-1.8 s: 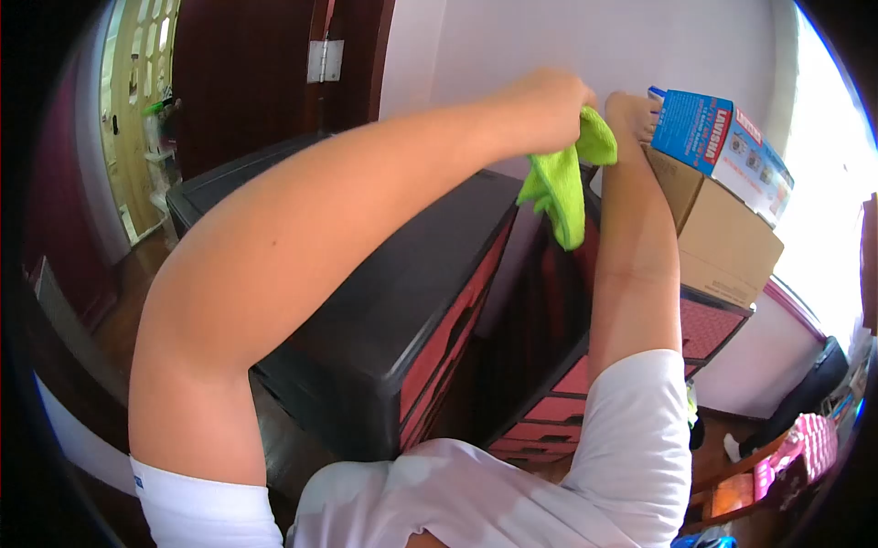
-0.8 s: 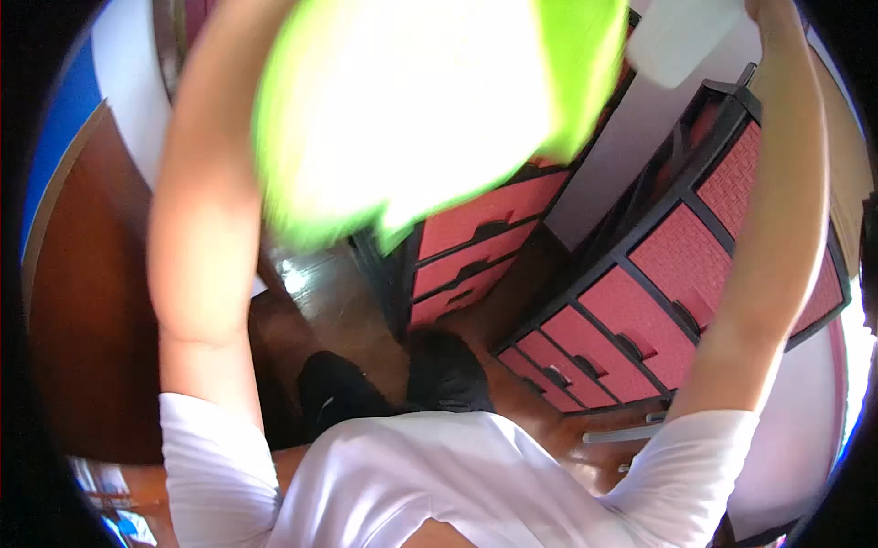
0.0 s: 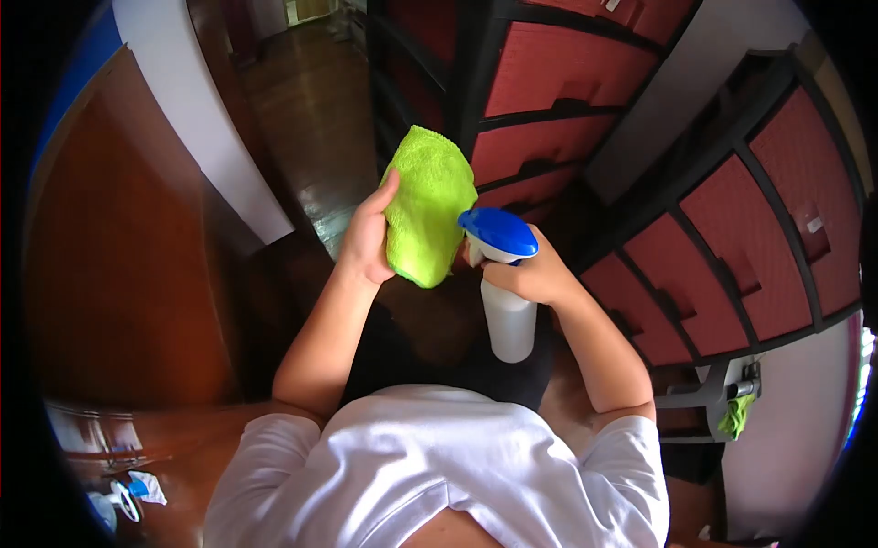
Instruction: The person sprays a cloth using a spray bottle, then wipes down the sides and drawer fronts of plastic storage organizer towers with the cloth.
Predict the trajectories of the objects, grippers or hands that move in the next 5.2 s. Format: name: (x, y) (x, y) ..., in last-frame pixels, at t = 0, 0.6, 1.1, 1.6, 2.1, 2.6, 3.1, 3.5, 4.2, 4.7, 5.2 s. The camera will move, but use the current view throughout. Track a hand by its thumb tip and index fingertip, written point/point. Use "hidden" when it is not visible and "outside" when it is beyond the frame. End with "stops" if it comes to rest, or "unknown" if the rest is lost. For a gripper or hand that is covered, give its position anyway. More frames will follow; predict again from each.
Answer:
lime green microfiber cloth: (428, 204) (444, 203) (439, 256) (433, 261) (388, 177) outside outside outside outside outside outside
white spray bottle with blue top: (505, 281) (508, 261) (466, 275) (461, 291) stops
left hand: (392, 171)/(431, 170) (417, 169)/(450, 172) (430, 239)/(441, 237) (410, 244)/(427, 244) (348, 171)/(388, 150) outside outside outside outside outside outside
right hand: (486, 271)/(476, 253) (492, 252)/(480, 231) (459, 275)/(466, 251) (449, 294)/(469, 264) (380, 239)/(399, 146) unknown

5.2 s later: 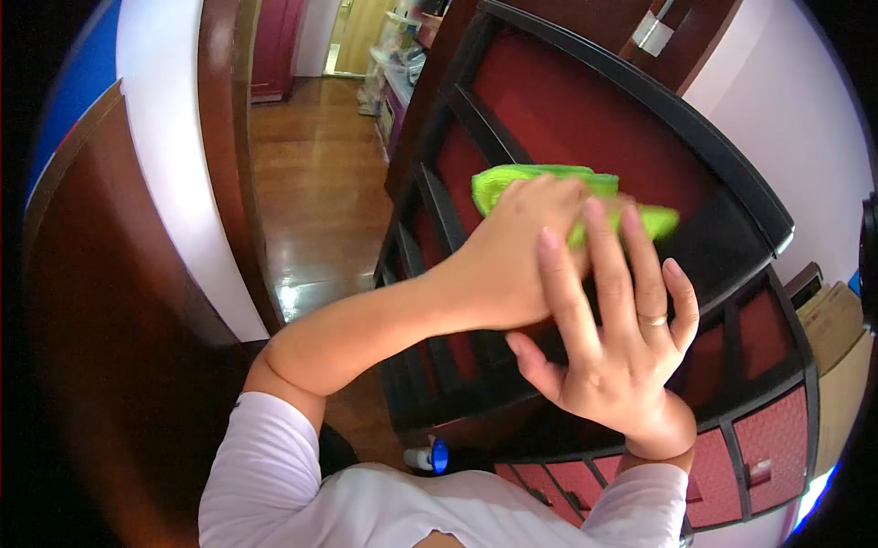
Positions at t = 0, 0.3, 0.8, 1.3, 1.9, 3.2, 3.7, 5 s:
lime green microfiber cloth: (562, 189) (672, 231) (451, 74) (469, 88) (437, 190) (420, 271) (405, 245) (413, 268)
left hand: (612, 254)/(621, 214) (658, 285)/(662, 251) (453, 57)/(442, 55) (470, 93)/(473, 88) (444, 217)/(450, 202) (412, 292)/(407, 260) (432, 269)/(424, 252) (406, 252)/(408, 247)
right hand: (525, 336)/(554, 248) (510, 371)/(569, 284) (481, 337)/(517, 236) (478, 327)/(516, 231) (484, 340)/(528, 245) (461, 462)/(460, 369) (421, 392)/(439, 349) (386, 375)/(405, 335)

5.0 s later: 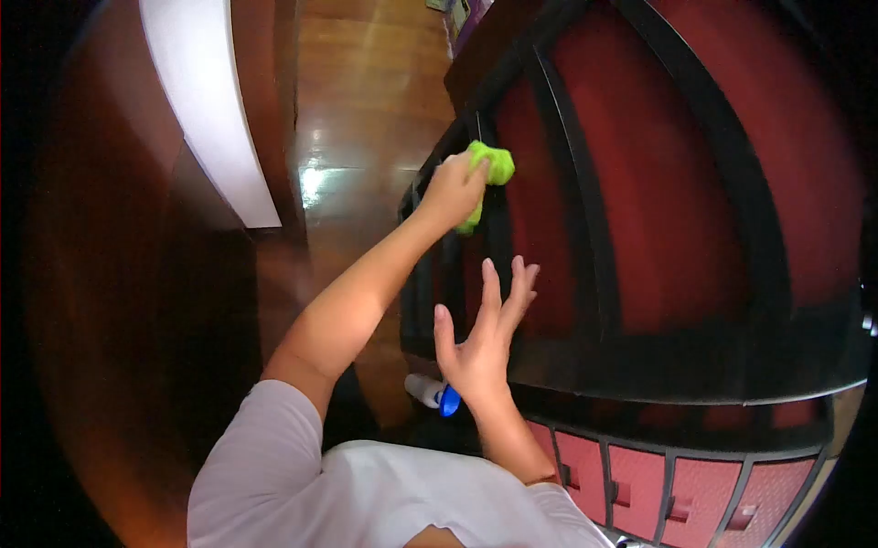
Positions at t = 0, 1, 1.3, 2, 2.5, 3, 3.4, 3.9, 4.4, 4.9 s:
lime green microfiber cloth: (486, 174) (470, 160) (473, 308) (442, 197) (443, 277) (438, 313) (393, 300) (452, 285) (450, 200) (437, 126)
left hand: (482, 152)/(483, 146) (492, 200)/(497, 178) (452, 303)/(461, 291) (454, 235)/(455, 211) (444, 324)/(457, 308) (426, 303)/(433, 298) (366, 271)/(396, 266) (447, 313)/(458, 295) (451, 215)/(455, 198) (443, 124)/(439, 122)
right hand: (430, 315)/(470, 266) (415, 356)/(423, 312) (420, 388)/(418, 370) (400, 341)/(415, 301) (410, 377)/(412, 348) (407, 372)/(411, 340) (421, 323)/(443, 294) (398, 370)/(416, 326) (402, 291)/(437, 261) (396, 323)/(425, 284)

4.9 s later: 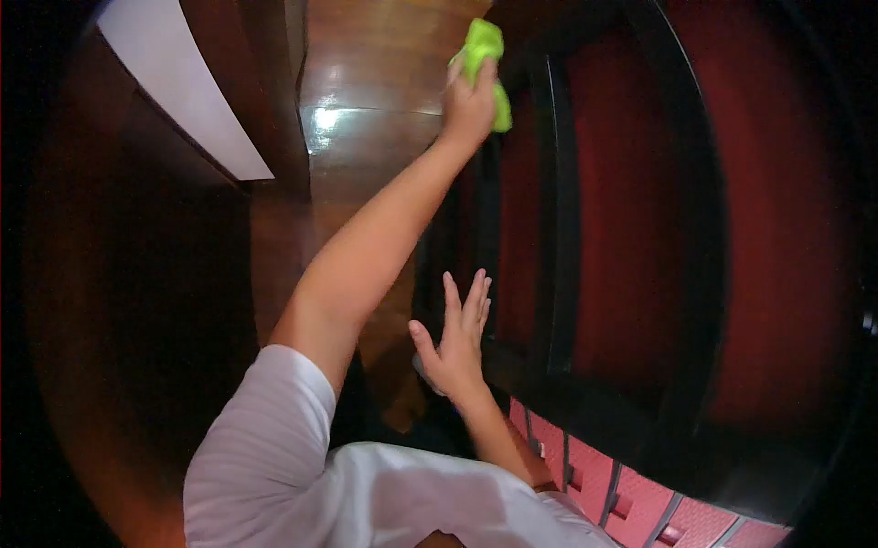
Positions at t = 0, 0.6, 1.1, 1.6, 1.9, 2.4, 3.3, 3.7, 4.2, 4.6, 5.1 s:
lime green microfiber cloth: (484, 66) (448, 134) outside (796, 48) hidden (488, 256) (412, 152) (440, 176) (440, 295) (407, 265) (447, 189)
left hand: (494, 64)/(487, 61) (454, 114)/(447, 124) outside unknown

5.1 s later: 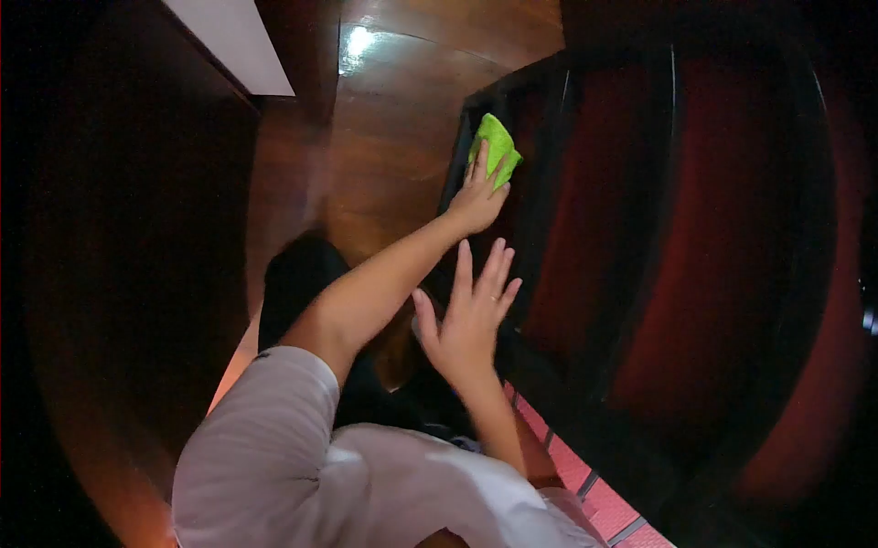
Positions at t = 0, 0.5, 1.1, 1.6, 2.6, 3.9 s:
lime green microfiber cloth: (495, 151) (456, 120) (430, 227) (466, 119) (460, 252) (403, 220)
left hand: (500, 173)/(489, 152) (465, 153)/(465, 131) (443, 266)/(447, 254) (470, 106)/(478, 114) (430, 213)/(471, 217) (414, 244)/(414, 225)
right hand: (425, 293)/(470, 246) (421, 255)/(462, 230) (407, 254)/(450, 223) (429, 232)/(464, 214) (446, 423)/(446, 380) (497, 270)/(459, 233)

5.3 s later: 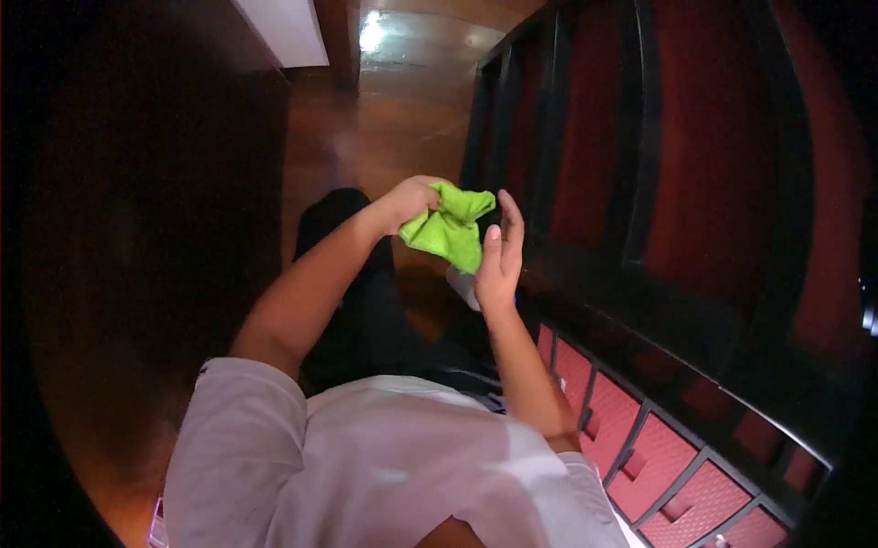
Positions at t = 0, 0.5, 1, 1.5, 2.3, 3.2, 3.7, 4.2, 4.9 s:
lime green microfiber cloth: (449, 225) (455, 204) (449, 238) (500, 214) (547, 220) (561, 294) (535, 326) (545, 324) (521, 313)
red plastic drawer: hidden hidden hidden hidden hidden hidden (589, 270) (585, 276) (599, 302)
left hand: (440, 209)/(462, 197) (440, 155)/(446, 151) (427, 222)/(451, 213) (506, 192)/(513, 212) (529, 196)/(543, 204) (549, 247)/(581, 245) (536, 284)/(554, 293) (572, 295)/(570, 296) (540, 279)/(552, 286)
right hand: (489, 228)/(507, 197) (473, 212)/(491, 194) (475, 242)/(518, 206) (461, 272)/(493, 244) (501, 318)/(536, 296) (547, 416)/(599, 328) (582, 274)/(561, 247) (580, 285)/(576, 286) (576, 311)/(595, 304)

